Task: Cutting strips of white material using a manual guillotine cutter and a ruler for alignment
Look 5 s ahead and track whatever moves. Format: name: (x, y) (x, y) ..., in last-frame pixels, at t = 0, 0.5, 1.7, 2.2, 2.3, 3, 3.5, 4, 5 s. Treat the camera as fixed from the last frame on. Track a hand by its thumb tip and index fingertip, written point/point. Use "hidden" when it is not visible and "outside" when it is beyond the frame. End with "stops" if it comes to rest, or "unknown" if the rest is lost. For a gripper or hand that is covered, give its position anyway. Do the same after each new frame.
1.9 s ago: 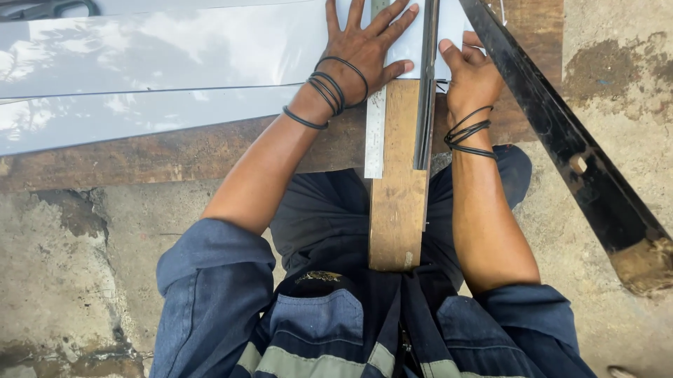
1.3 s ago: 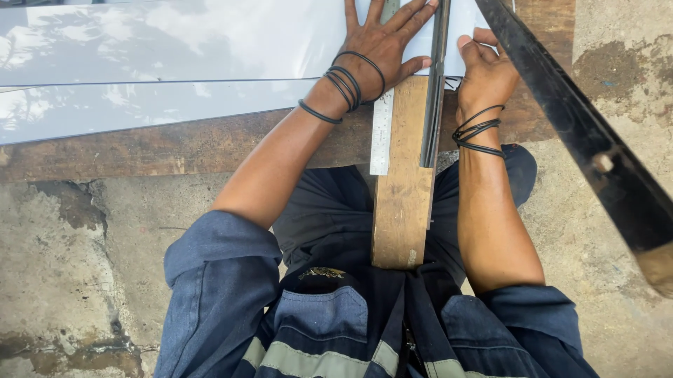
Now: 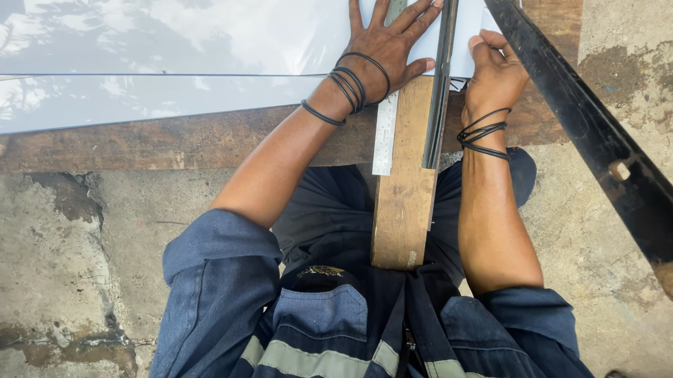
black guillotine blade lever: (592, 131) (592, 131) (567, 121) (445, 124) (459, 113) (595, 116) stops
small white rectangular piece: (468, 33) (463, 31) (554, 2) (403, 134) (418, 106) (482, 40) (466, 31) stops
left hand: (433, 60)/(438, 5) (428, 53)/(435, 4) (428, 47)/outside (426, 47)/outside (428, 46)/outside (425, 60)/(431, 5) (437, 60)/(443, 7) (425, 53)/(426, 2) (438, 48)/(443, 1)
right hand: (478, 45)/(482, 34) (474, 44)/(478, 37) (628, 3)/(612, 9) (414, 138)/(420, 133) (436, 117)/(442, 101) (494, 46)/(497, 40) (479, 43)/(491, 22) (466, 39)/(490, 25) (479, 40)/(486, 26)

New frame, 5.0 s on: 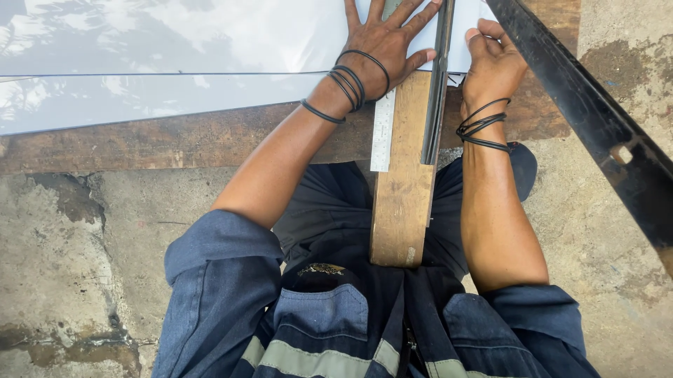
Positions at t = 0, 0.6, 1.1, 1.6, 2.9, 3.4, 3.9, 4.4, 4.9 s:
black guillotine blade lever: (593, 121) (593, 121) (593, 121) (514, 172) (584, 103) (622, 106) (610, 108) (613, 103) (599, 118)
small white rectangular piece: (465, 29) (465, 32) (463, 27) (465, 36) (620, 62) (666, 72) (657, 78) (522, 42) (474, 30)
left hand: (434, 48)/(438, 1) (425, 50)/(433, 0) (425, 44)/outside (422, 47)/(421, 1) (429, 39)/outside (419, 51)/(430, 3) (425, 47)/(431, 0) (421, 47)/outside (418, 49)/outside
right hand: (475, 39)/(482, 25) (477, 38)/(484, 25) (475, 35)/(479, 24) outside/(495, 13) (610, 72)/outside outside/(645, 66) outside/(633, 65) outside/(651, 36) (491, 24)/(486, 23)

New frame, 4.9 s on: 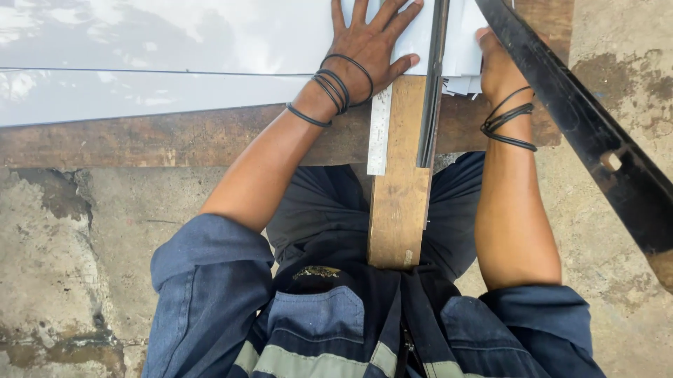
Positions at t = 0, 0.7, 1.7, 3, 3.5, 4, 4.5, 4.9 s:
long white strip: (216, 35) (221, 32) (220, 33) (217, 31) (223, 33) (229, 32) (225, 34) (232, 36)
left hand: (417, 52)/(418, 0) (427, 54)/outside (426, 52)/outside (427, 52)/(426, 1) (429, 51)/(429, 2) (427, 51)/(433, 5) (434, 50)/(444, 6) (431, 51)/(436, 4)
right hand: (486, 32)/(481, 31) (464, 45)/(480, 33) (484, 40)/(482, 34) (472, 44)/(481, 37) (473, 45)/(479, 39) (475, 45)/(481, 39) stops

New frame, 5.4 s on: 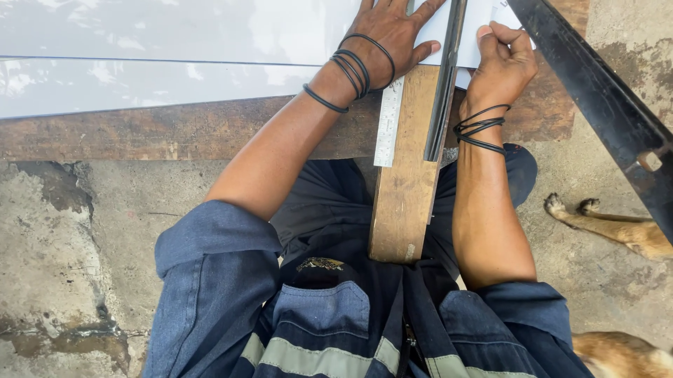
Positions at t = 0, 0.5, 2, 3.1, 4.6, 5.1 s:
right hand: (486, 33)/(490, 29) (484, 37)/(488, 30) (486, 40)/(492, 35) (493, 31)/(504, 20) (491, 29)/(501, 25) (490, 29)/(504, 26)

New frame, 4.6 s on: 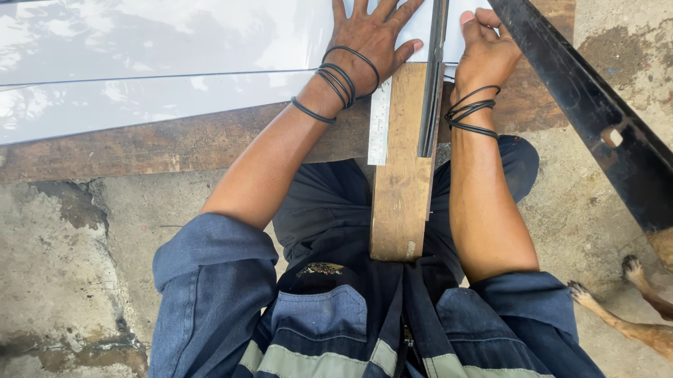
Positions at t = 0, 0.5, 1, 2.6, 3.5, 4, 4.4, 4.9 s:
black guillotine blade lever: (586, 105) (586, 105) (586, 105) (633, 8) (548, 105) stops
long white strip: (221, 35) (221, 37) (219, 35) (210, 37) (221, 42) (189, 52) (118, 85) (118, 85)
small white rectangular piece: (457, 25) (456, 25) (456, 23) hidden (457, 27) (466, 74) (434, 191) (423, 193)
left hand: (417, 37)/outside (419, 35)/outside (418, 36)/outside (419, 35)/outside (416, 41)/outside (413, 48)/outside (317, 203)/(315, 211) (278, 175)/(279, 178)
right hand: (471, 20)/(480, 15) (470, 20)/(483, 16) (470, 23)/(478, 17) outside (474, 26)/(479, 17) (494, 67)/(495, 52) (415, 194)/(429, 197) (385, 202)/(398, 173)

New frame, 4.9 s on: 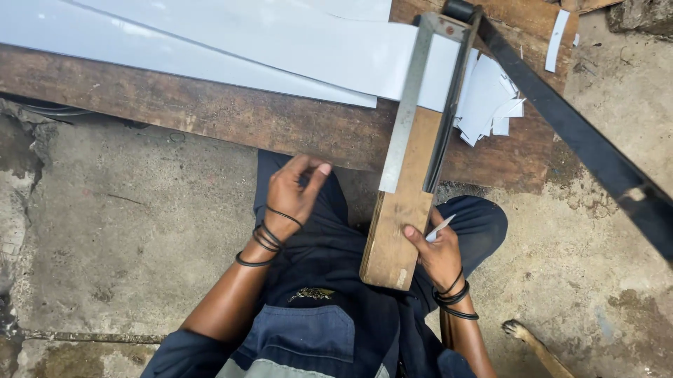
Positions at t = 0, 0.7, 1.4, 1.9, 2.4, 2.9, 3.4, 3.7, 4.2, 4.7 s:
black guillotine blade lever: (594, 152) (594, 152) (594, 152) (594, 152) (625, 124) (583, 183) (583, 183) (595, 182) (622, 157) (462, 159)
long white strip: (263, 31) (242, 43) (267, 36) (280, 35) (275, 39) (285, 37) (287, 36) (295, 35) (288, 42) (287, 43)
small white rectangular piece: (440, 228) (445, 226) (520, 191) (579, 119) (557, 104) (538, 91) (570, 103) outside (670, 131) (442, 206)
left hand: (328, 168)/(326, 172) (264, 80)/(239, 48) (355, 77)/(352, 50) (448, 105)/(456, 63) (446, 101)/(458, 62) (447, 99)/(458, 58) (447, 101)/(460, 60) (449, 98)/(465, 62) (450, 90)/(463, 57) (453, 92)/(448, 60)
right hand: (405, 226)/(419, 204) (411, 229)/(420, 207) (525, 196)/(529, 188) (586, 137)/(571, 136) outside/(669, 121) (567, 81)/(576, 71) (603, 100)/(606, 86) (621, 151)/(672, 133) (662, 158)/(648, 127) (439, 213)/(438, 220)

